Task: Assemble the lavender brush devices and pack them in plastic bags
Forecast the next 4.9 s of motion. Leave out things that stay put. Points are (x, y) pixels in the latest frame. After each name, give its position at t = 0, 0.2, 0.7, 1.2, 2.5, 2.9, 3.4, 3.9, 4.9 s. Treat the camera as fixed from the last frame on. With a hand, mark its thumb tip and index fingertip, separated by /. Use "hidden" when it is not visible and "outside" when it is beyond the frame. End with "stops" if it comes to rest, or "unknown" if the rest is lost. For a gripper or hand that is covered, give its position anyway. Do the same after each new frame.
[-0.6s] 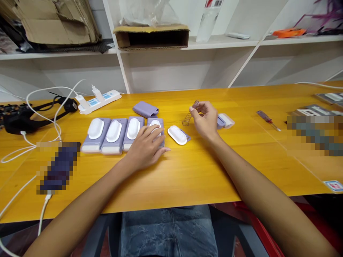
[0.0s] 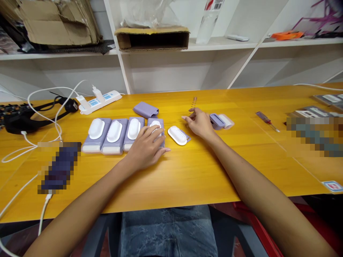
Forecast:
metal coil spring: (193, 106) (187, 114) (188, 114) stops
lavender perforated brush housing: (146, 110) (146, 110) (146, 110) (146, 110) hidden (155, 91) (193, 161) (193, 174) (190, 165)
white brush roller: (225, 119) (225, 119) (225, 119) (225, 119) hidden (222, 118) hidden hidden (189, 124)
small lavender end piece: (217, 121) (217, 121) (217, 121) (217, 121) (217, 121) (214, 121) (210, 121) stops
right hand: (183, 117)/(187, 112) (184, 119)/(190, 113) (174, 121)/(170, 117) (169, 127)/(166, 130) (219, 116)/(220, 115) (221, 124)/(218, 117) (215, 121)/(221, 117) (214, 120)/(222, 116) (184, 127)/(185, 121)

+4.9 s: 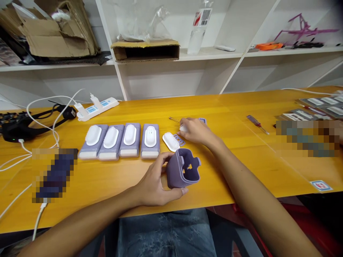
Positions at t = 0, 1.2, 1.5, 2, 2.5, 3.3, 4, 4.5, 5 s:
lavender perforated brush housing: (182, 168) (183, 168) (178, 166) (171, 164) (175, 165) (157, 150) (149, 140) (152, 133) (148, 143)
white brush roller: (183, 128) (181, 133) (182, 126) (180, 134) (181, 135) (183, 130) (178, 135) (182, 132) (174, 144)
left hand: (187, 193)/(178, 158) (188, 193)/(179, 157) (183, 186)/(179, 150) (180, 181)/(175, 150) (184, 183)/(176, 149) (165, 158)/(165, 135) (163, 150)/(146, 131) (158, 143)/(146, 130) (154, 147)/(150, 127)
right hand: (179, 132)/(180, 126) (179, 134)/(179, 132) (177, 123)/(176, 121) (183, 129)/(177, 121) (182, 129)/(176, 123) (188, 122)/(182, 118) (165, 141)/(172, 140) (167, 133)/(167, 135) (164, 148)/(155, 147)

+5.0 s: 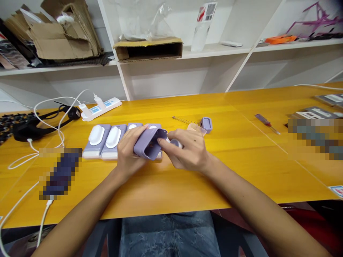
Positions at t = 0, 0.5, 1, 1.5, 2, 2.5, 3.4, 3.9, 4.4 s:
white brush roller: (176, 144) (175, 125) (183, 121) (168, 148) (165, 151) (164, 156) (174, 130) (162, 140) (160, 144)
left hand: (156, 148)/(151, 127) (154, 147)/(146, 129) (156, 150)/(151, 132) (157, 149)/(145, 129) stops
right hand: (166, 148)/(157, 148) (169, 129)/(175, 113) (178, 128)/(183, 115) (169, 158)/(163, 161) (165, 168)/(157, 167) (163, 169)/(157, 166) (172, 145)/(171, 127) (160, 153)/(167, 128) (161, 149)/(161, 131)

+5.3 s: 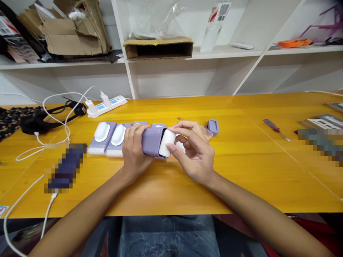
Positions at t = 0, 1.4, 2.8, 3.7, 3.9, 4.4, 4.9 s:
left hand: (159, 144)/(151, 127) (150, 137)/(147, 122) (146, 138)/(147, 125) (145, 138)/(148, 128) (145, 138)/(148, 127) (147, 139)/(152, 126) (154, 143)/(150, 125)
right hand: (169, 146)/(168, 132) (165, 144)/(172, 130) (164, 151)/(160, 132) (164, 153)/(163, 132) (165, 153)/(165, 132) (164, 153)/(165, 132) (156, 161)/(156, 132)

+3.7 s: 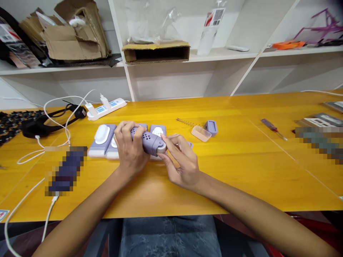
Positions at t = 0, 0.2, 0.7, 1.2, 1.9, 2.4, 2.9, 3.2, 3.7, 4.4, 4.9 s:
lavender perforated brush housing: (148, 141) (148, 140) (150, 141) (150, 142) (152, 145) (151, 144) (153, 145) stops
left hand: (145, 140)/(148, 130) (144, 139)/(147, 129) (146, 140)/(151, 128) (154, 144)/(149, 127) (155, 147)/(152, 132) (156, 146)/(151, 131) (157, 147)/(153, 133) (155, 147)/(153, 133) (156, 148)/(154, 133) (157, 147)/(153, 133) (161, 150)/(155, 134)
right hand: (163, 154)/(161, 134) (164, 154)/(163, 134) (163, 154)/(163, 133) (155, 162)/(155, 134) (169, 148)/(163, 135) (176, 131)/(172, 130) (170, 145)/(165, 138) (172, 137)/(167, 134) (172, 140)/(167, 136) stops

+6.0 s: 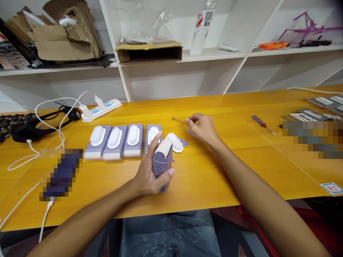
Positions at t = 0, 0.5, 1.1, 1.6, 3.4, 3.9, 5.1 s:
translucent plastic cap: (195, 131) (195, 131) (195, 131) (195, 131) (193, 129) (192, 128) (169, 134)
white oval cover: (175, 143) (175, 143) (175, 143) (169, 137) (176, 129) (176, 129) hidden
left hand: (172, 170)/(164, 135) (170, 168)/(161, 145) (171, 167)/(159, 146) (172, 166)/(159, 146) (170, 165)/(160, 141) (170, 165)/(161, 142) (174, 169)/(164, 144)
right hand: (187, 120)/(187, 124) (187, 120)/(188, 124) (178, 133)/(180, 139) (170, 147)/(169, 137) (193, 133)/(191, 132) (195, 129)/(188, 127) (174, 134)/(166, 121)

